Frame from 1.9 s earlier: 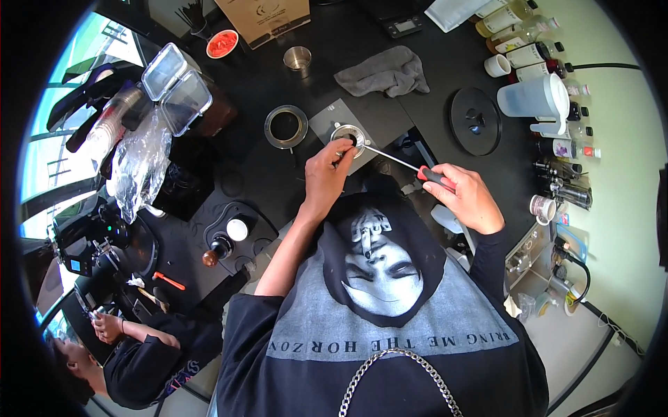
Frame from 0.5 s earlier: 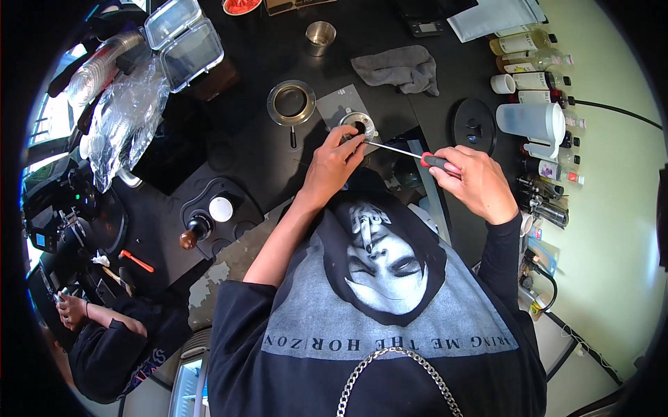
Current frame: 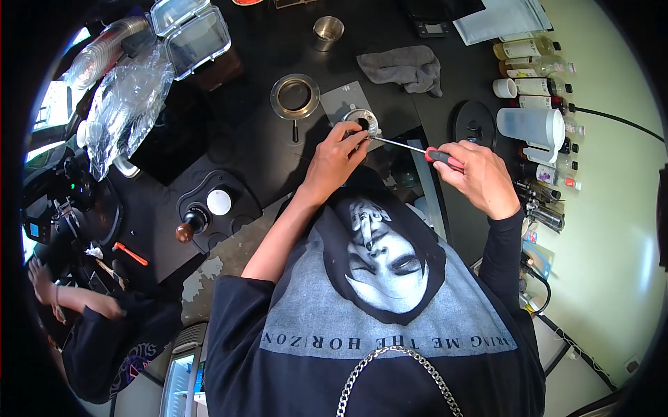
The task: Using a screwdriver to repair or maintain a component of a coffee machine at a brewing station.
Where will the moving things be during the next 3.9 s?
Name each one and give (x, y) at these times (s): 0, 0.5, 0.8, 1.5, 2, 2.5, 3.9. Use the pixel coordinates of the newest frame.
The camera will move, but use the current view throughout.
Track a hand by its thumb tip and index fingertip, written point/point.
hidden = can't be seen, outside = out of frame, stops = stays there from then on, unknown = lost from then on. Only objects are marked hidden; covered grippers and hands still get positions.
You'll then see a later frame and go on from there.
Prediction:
red and black screwdriver: (429, 153) (429, 155) (428, 151) (410, 141) (413, 141) (409, 138) (419, 138)
right hand: (440, 168)/(443, 154) (441, 168)/(442, 155) (439, 163)/(443, 153) (443, 156)/(438, 131) (436, 153)/(449, 128) (436, 150)/(441, 125) (449, 153)/(454, 128)

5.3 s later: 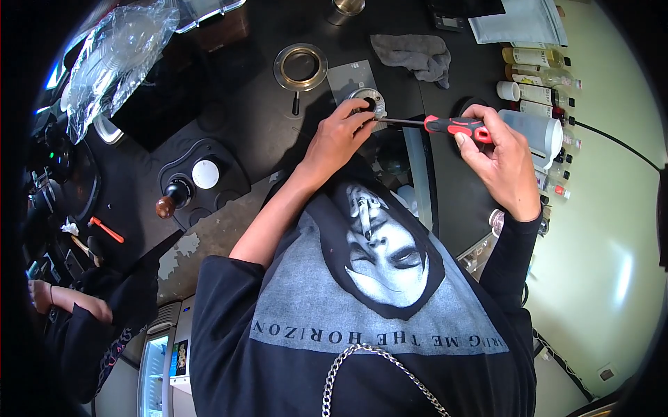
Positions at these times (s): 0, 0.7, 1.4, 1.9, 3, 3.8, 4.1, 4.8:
red and black screwdriver: (431, 124) (431, 123) (429, 122) (425, 119) (424, 121) (422, 124) (417, 126) (426, 123)
right hand: (460, 139)/(469, 121) (458, 136)/(468, 119) (458, 134)/(467, 118) (455, 129)/(468, 109) (447, 134)/(463, 116) (437, 134)/(464, 110) (437, 137)/(459, 122) (447, 132)/(460, 111)

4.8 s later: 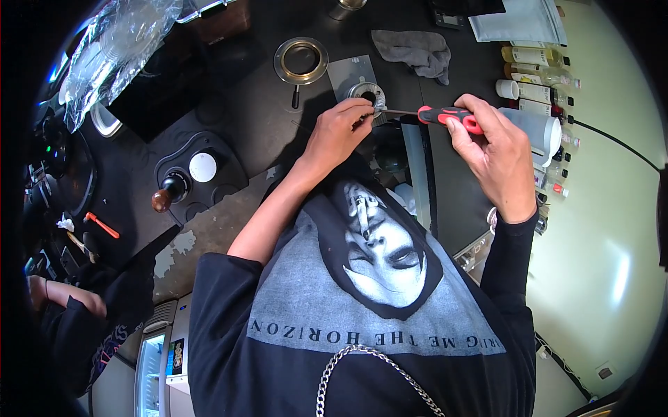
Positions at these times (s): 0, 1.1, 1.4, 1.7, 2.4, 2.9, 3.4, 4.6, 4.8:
red and black screwdriver: (428, 116) (458, 139) (458, 147) (460, 150) (453, 149) (451, 151) (446, 154) (441, 138) (440, 134)
left hand: (370, 119)/(371, 108) (361, 115)/(367, 98) (361, 117)/(363, 93) (358, 119)/(366, 93) (349, 115)/(357, 88) (352, 116)/(358, 96) (355, 117)/(358, 100) (359, 121)/(363, 106) (363, 120)/(364, 106)
right hand: (449, 124)/(462, 104) (487, 156)/(494, 147) (486, 165)/(491, 157) (488, 168)/(492, 161) (481, 165)/(483, 155) (477, 166)/(480, 157) (472, 168)/(474, 160) (460, 156)/(473, 143) (459, 153)/(473, 137)

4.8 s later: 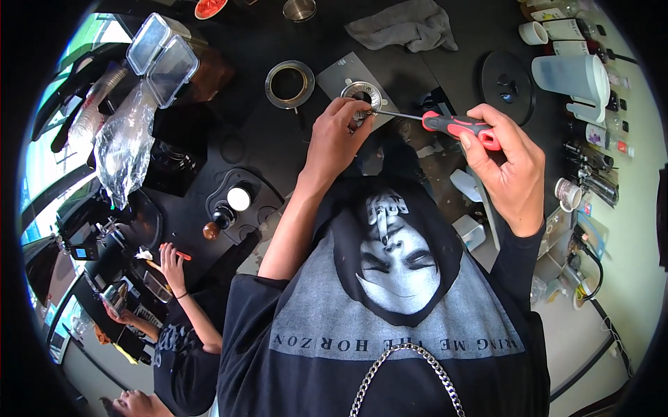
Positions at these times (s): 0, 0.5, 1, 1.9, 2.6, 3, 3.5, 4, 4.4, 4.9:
red and black screwdriver: (432, 121) (422, 116) (418, 115) (408, 101) (401, 96) (408, 103) (408, 105) (416, 103) (411, 99) (418, 99)
left hand: (372, 120)/(369, 106) (378, 118)/(373, 105) (378, 117)/(374, 105) (390, 113)/(388, 97) (389, 108)/(395, 95) (395, 109)/(402, 95) (399, 111)/(407, 97) (396, 110)/(403, 97) (404, 110)/(411, 96) (405, 111)/(411, 98)
right hand: (462, 136)/(476, 112) (453, 129)/(464, 102) (448, 124)/(458, 99) (404, 108)/(446, 88) (430, 102)/(439, 65) (433, 108)/(447, 77) (432, 114)/(445, 78) (438, 112)/(448, 76) (439, 107)/(444, 70) (448, 113)/(455, 71)

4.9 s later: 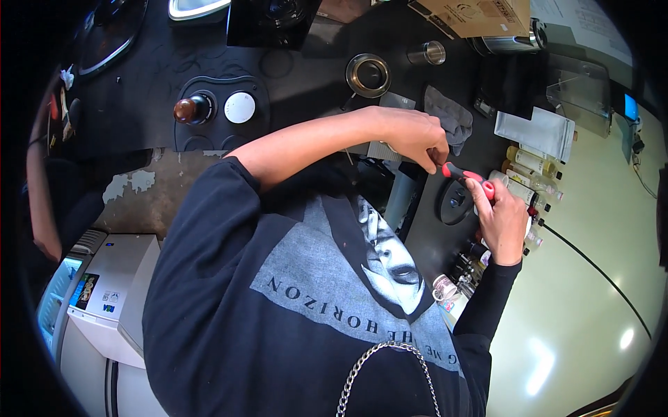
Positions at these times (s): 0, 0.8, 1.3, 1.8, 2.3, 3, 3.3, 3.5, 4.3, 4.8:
red and black screwdriver: (453, 172) (452, 171) (449, 175) (448, 177) (445, 184) (446, 177) (446, 177) (447, 177) (444, 175) (450, 175)
left hand: (432, 169)/(437, 164) (390, 159)/(409, 112) (405, 169)/(423, 135) (425, 175)/(437, 168) (423, 175)/(433, 168) (426, 177)/(434, 167) (425, 176)/(433, 166) (422, 178)/(435, 163) (392, 156)/(406, 119) (393, 157)/(408, 121)
right hand: (467, 193)/(485, 178) (463, 194)/(482, 178) (466, 199)/(482, 182) (462, 206)/(479, 183) (461, 221)/(476, 190) (462, 214)/(478, 177) (460, 212)/(478, 179) (459, 210)/(475, 179) (461, 201)/(468, 178) (460, 185)/(470, 187)

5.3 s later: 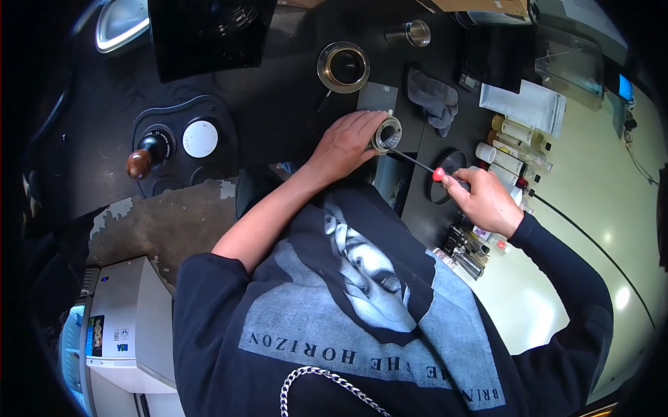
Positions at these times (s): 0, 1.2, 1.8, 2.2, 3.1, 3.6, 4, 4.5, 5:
red and black screwdriver: (437, 173) (437, 169) (440, 166) (438, 168) (438, 166) (444, 157) (439, 113) (411, 73) (412, 71)
round metal grinder burr holder: (386, 134) (386, 135) (387, 141) (385, 139) (381, 137) (383, 132) (381, 121) (353, 149) (289, 174)
left hand: (375, 151)/(387, 113) (379, 146)/(392, 106) (384, 156)/(397, 123) (381, 156)/(395, 122) (378, 153)/(386, 117) (382, 153)/(388, 114) (382, 142)/(378, 105) (374, 165)/(353, 130) (314, 188)/(264, 150)
right hand: (444, 181)/(454, 188) (449, 182)/(452, 177) (449, 178)/(460, 178) (447, 179)/(456, 181) (445, 177)/(452, 182) (452, 168)/(463, 172) (436, 126)/(435, 122) (389, 88)/(413, 73) (403, 88)/(419, 80)

